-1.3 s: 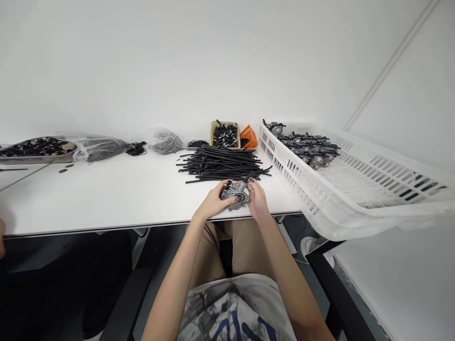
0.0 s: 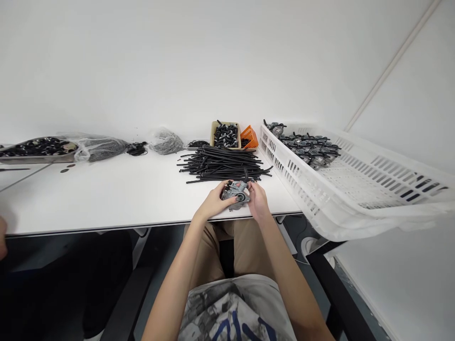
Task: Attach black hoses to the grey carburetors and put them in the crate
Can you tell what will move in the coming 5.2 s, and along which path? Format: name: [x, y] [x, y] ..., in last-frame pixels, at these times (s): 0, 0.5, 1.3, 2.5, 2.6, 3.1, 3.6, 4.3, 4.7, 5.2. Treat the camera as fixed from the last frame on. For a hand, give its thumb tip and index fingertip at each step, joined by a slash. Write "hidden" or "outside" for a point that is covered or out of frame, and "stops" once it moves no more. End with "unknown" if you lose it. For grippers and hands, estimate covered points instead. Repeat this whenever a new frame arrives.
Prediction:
right hand: [250, 180]/[248, 187] [250, 181]/[247, 184] [250, 181]/[246, 181] [250, 181]/[248, 183] [250, 181]/[247, 181] [250, 181]/[247, 182] [250, 181]/[247, 182] [245, 185]/[241, 179] stops

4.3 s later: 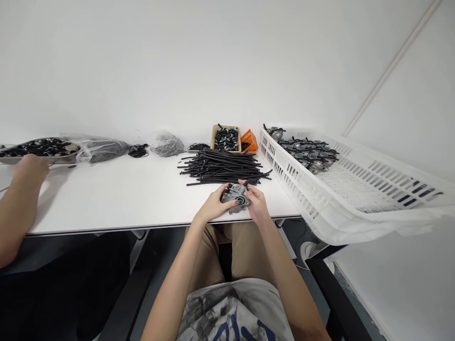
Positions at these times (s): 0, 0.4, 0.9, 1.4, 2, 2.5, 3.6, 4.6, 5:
grey metal carburetor: [237, 197] [236, 198] [237, 197] [237, 198] [237, 200] [237, 200] [234, 200] [194, 186] [195, 186]
long black hose with clip: hidden hidden hidden hidden hidden hidden hidden [228, 182] [236, 160]
left hand: [238, 201]/[235, 185] [238, 202]/[236, 185] [237, 202]/[234, 186] [237, 202]/[235, 186] [238, 201]/[236, 191] [238, 202]/[236, 190] [235, 202]/[225, 191] [179, 182]/[195, 176] [179, 179]/[198, 176]
right hand: [246, 187]/[241, 182] [244, 188]/[241, 183] [247, 186]/[242, 185] [245, 188]/[241, 186] [251, 185]/[250, 181] [251, 188]/[251, 188] [254, 184]/[249, 183] [251, 183]/[247, 182] [249, 181]/[249, 174]

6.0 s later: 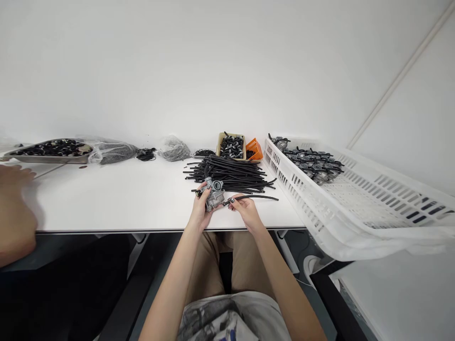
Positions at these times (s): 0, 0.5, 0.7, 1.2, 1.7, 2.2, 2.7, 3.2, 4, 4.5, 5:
long black hose with clip: [252, 196] [256, 197] [258, 197] [257, 197] [257, 197] [261, 197] [265, 208] [264, 213] [249, 191] [245, 186] [239, 185]
left hand: [212, 187]/[208, 182] [213, 189]/[208, 182] [214, 189]/[208, 182] [213, 189]/[207, 182] [216, 189]/[209, 183] [215, 188]/[205, 183] [217, 190]/[205, 184] [218, 191]/[206, 184] [215, 189]/[208, 184] [218, 192]/[214, 187] [215, 190]/[218, 188]
right hand: [231, 199]/[231, 200] [232, 198]/[231, 199] [233, 197]/[232, 198] [232, 197]/[232, 199] [231, 199]/[230, 200] [228, 202]/[229, 202] [227, 202]/[229, 206] [228, 202]/[229, 206] [229, 198]/[229, 202] [228, 201]/[240, 202] [229, 200]/[234, 195]

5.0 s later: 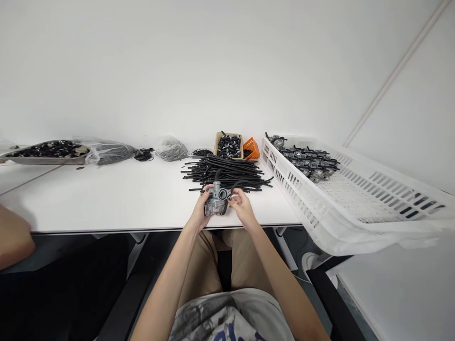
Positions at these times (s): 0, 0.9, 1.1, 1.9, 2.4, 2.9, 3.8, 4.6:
long black hose with clip: [235, 184] [223, 178] [224, 181] [218, 191] [220, 196] [225, 194] [224, 193] [217, 212]
right hand: [226, 199]/[231, 194] [230, 200]/[227, 188] [231, 203]/[226, 188] [232, 193]/[231, 186] [224, 201]/[224, 200] [230, 199]/[231, 198] [230, 198]/[234, 192] [219, 204]/[228, 182]

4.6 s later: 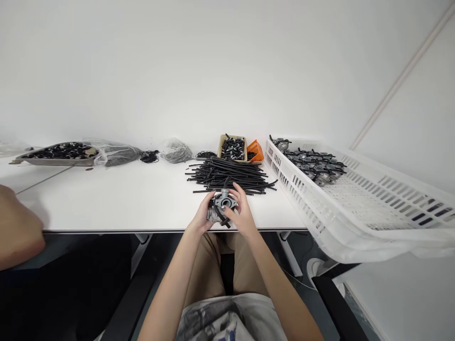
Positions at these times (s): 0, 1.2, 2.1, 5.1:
grey metal carburetor: [223, 207] [223, 211] [244, 205] [346, 176]
long black hose with clip: [220, 214] [222, 225] [249, 210] hidden
right hand: [222, 207]/[232, 185] [229, 189]/[227, 187] [248, 214]/[253, 191] [359, 155]/[358, 155]

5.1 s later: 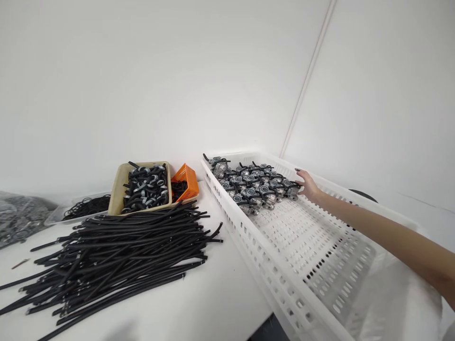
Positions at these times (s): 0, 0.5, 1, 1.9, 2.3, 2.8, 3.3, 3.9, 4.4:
small black hose piece with clip: hidden hidden hidden hidden [138, 194] [157, 182] outside [120, 338] [119, 331]
right hand: [297, 170]/[294, 168] [304, 154]/[297, 150] unknown

